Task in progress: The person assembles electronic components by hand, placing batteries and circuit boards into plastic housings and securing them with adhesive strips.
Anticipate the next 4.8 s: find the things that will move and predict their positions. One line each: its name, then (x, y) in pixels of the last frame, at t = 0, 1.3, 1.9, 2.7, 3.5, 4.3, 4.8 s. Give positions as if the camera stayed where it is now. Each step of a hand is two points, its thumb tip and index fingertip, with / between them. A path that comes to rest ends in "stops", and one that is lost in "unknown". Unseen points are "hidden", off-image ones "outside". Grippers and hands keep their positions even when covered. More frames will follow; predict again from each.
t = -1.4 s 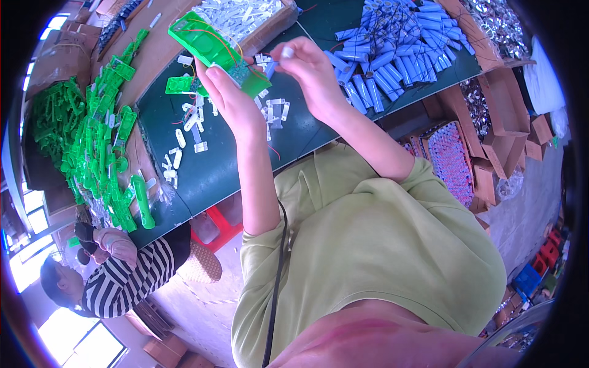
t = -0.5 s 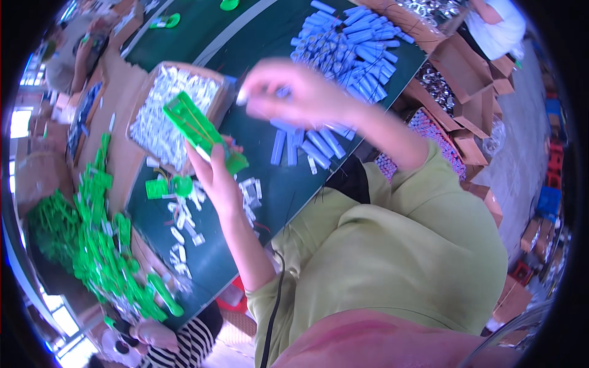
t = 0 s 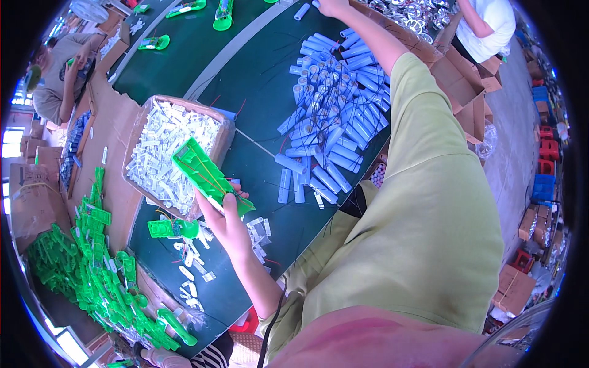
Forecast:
green plastic housing with circuit board: (210, 177) (225, 196) (180, 231) (197, 233) (198, 233) (216, 225) (190, 202)
blue cylindrical battery: (318, 4) (228, 190) (174, 226) (206, 235) (193, 228) (210, 219) (185, 195)
small white plastic strip: hidden hidden (173, 129) (175, 223) (163, 177) (172, 207) (158, 180)
left hand: (229, 196)/(204, 174) (249, 209)/(217, 187) (196, 243)/(179, 226) (227, 253)/(190, 235) (219, 246)/(189, 228) (227, 245)/(212, 214) (206, 213)/(187, 194)
right hand: (313, 5)/(322, 5) (221, 184)/(209, 168) (179, 138)/(180, 130) (187, 218)/(156, 225) (167, 194)/(171, 188) (175, 213)/(172, 208) (185, 203)/(155, 176)

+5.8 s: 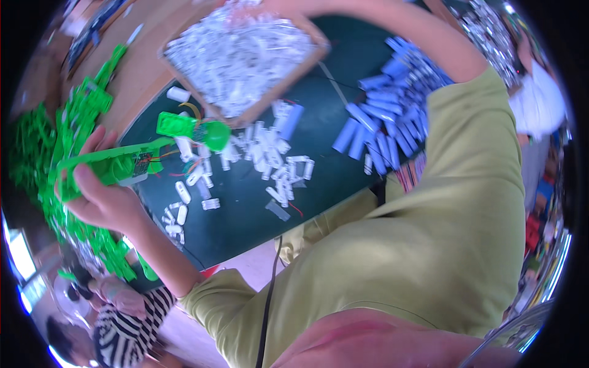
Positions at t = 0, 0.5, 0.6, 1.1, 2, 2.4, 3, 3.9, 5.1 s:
green plastic housing with circuit board: (115, 166) (296, 173) (287, 166) (297, 144) (322, 136) (344, 171) (341, 180) (323, 155) (314, 158)
left hand: (75, 165)/(83, 148) (235, 218)/(243, 76) (233, 210)/(237, 76) (256, 143)/(267, 101) (304, 143)/(306, 126) (308, 168)/(321, 149) (290, 170)/(315, 145) (296, 162)/(290, 124) (278, 152)/(294, 126)
right hand: (235, 15)/(225, 1) (332, 217)/(297, 201) (343, 207)/(320, 200) (446, 169)/(439, 130) (334, 66)/(320, 60) (347, 85)/(311, 85) (365, 137)/(327, 102) (359, 140)/(334, 136) (339, 117)/(322, 126)

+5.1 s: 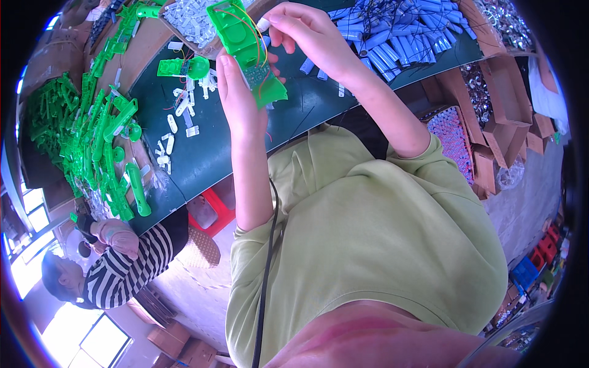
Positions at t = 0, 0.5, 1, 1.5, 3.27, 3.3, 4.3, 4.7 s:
green plastic housing with circuit board: (245, 51) (235, 47) (234, 33) (246, 37) (261, 40) (260, 40) (218, 65) (219, 68)
blue cylindrical battery: hidden hidden hidden hidden (267, 34) (266, 33) (211, 57) (211, 60)
left hand: (221, 55)/(246, 42) (221, 56)/(234, 42) (244, 44)/(237, 29) (252, 49)/(251, 30) (272, 53)/(259, 34) (273, 54)/(259, 34) (223, 73)/(222, 59) (223, 75)/(222, 63)
right hand: (269, 19)/(261, 33) (251, 57)/(258, 55) (260, 62)/(257, 53) outside (251, 9)/(260, 1) (250, 9)/(259, 1) outside outside

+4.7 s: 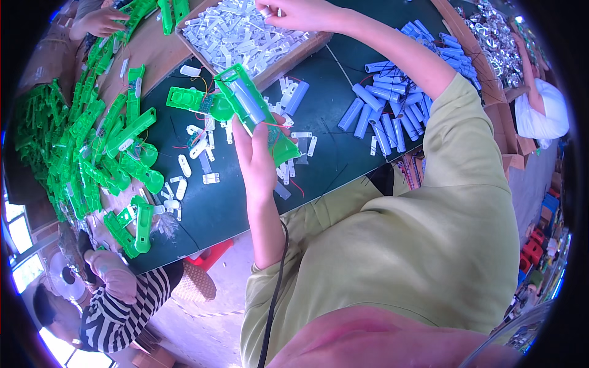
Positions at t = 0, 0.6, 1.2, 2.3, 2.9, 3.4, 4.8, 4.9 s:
green plastic housing with circuit board: (253, 110) (269, 112) (280, 113) outside outside hidden hidden hidden
green plastic housing with circuit board: (200, 102) (200, 102) (200, 102) (200, 102) (187, 100) (217, 35) (280, 96) (289, 94)
blue cylindrical battery: (248, 101) (283, 124) (292, 120) hidden hidden hidden hidden hidden
small white plastic strip: (268, 16) (285, 74) (284, 79) hidden hidden hidden hidden hidden
left hand: (263, 123)/(258, 105) (297, 150)/(270, 117) (305, 151)/(271, 117) (214, 91)/(207, 82) (194, 98)/(177, 100) (221, 64)/(216, 35) (260, 110)/(304, 93) (268, 111)/(308, 94)
right hand: (268, 19)/(270, 12) (305, 72)/(311, 61) (303, 78)/(307, 66) outside outside (296, 133)/(248, 91) (440, 48)/(425, 16) (416, 11)/outside

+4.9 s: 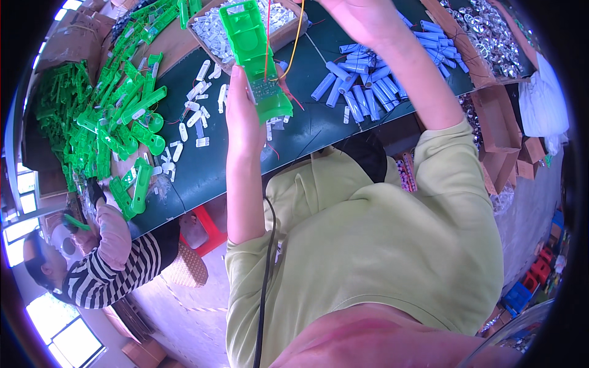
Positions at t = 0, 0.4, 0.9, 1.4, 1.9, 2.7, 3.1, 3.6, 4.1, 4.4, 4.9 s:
green plastic housing with circuit board: (255, 61) (254, 58) (274, 61) (278, 82) (281, 81) (259, 64) (267, 66) (252, 66) (266, 67) (262, 71) (294, 49)
blue cylindrical battery: hidden hidden hidden hidden hidden hidden hidden hidden hidden (398, 13) (315, 46)
left hand: (233, 68)/(268, 58) (255, 75)/(256, 58) (275, 81)/(269, 64) (258, 81)/(293, 81) (252, 87)/(286, 82) (251, 74)/(248, 56) (267, 82)/(259, 61) (262, 74)/(251, 59) (272, 80)/(268, 63) (268, 82)/(264, 65) (302, 70)/(293, 43)
right hand: outside (273, 22)/(257, 9) (291, 24)/(278, 12) (308, 27)/(286, 37) (307, 63)/(292, 45) (289, 89)/(286, 85) (277, 69)/(280, 64) (273, 89)/(278, 83) (401, 7)/(401, 7) (396, 17)/(399, 13) (313, 38)/(312, 23)

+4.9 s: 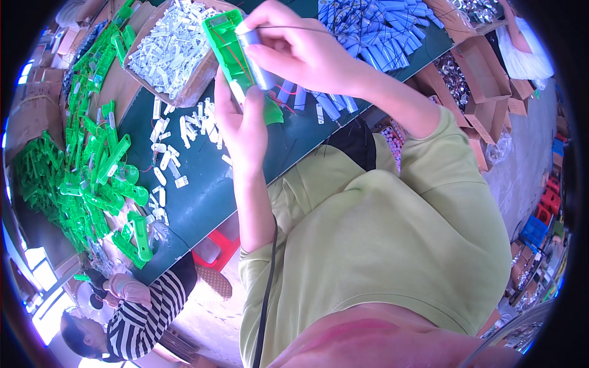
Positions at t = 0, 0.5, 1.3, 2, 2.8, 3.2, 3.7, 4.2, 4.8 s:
green plastic housing with circuit board: (237, 63) (230, 84) (174, 125) (188, 114) (200, 113) (212, 112) (186, 99) outside outside
green plastic housing with circuit board: (114, 159) (114, 159) (114, 159) (114, 159) (114, 159) (114, 159) (114, 159) (118, 152) (56, 149)
blue cylindrical battery: (256, 59) (234, 75) (168, 118) (186, 109) (203, 108) (208, 102) (182, 91) outside outside
small white plastic strip: hidden hidden (210, 18) (182, 84) (176, 74) (181, 74) (161, 72) hidden hidden
left hand: (252, 88)/(233, 58) (243, 95)/(228, 72) (182, 135)/(176, 118) (209, 133)/(185, 109) (224, 132)/(195, 106) (223, 129)/(208, 103) (198, 112)/(186, 93) (121, 166)/(111, 149) (69, 152)/(58, 141)
right hand: (250, 51)/(244, 31) (224, 69)/(221, 51) (218, 20)/(223, 15) (190, 95)/(177, 83) (189, 68)/(183, 55) (187, 70)/(176, 59) (185, 99)/(159, 75) outside (131, 78)/(104, 73)

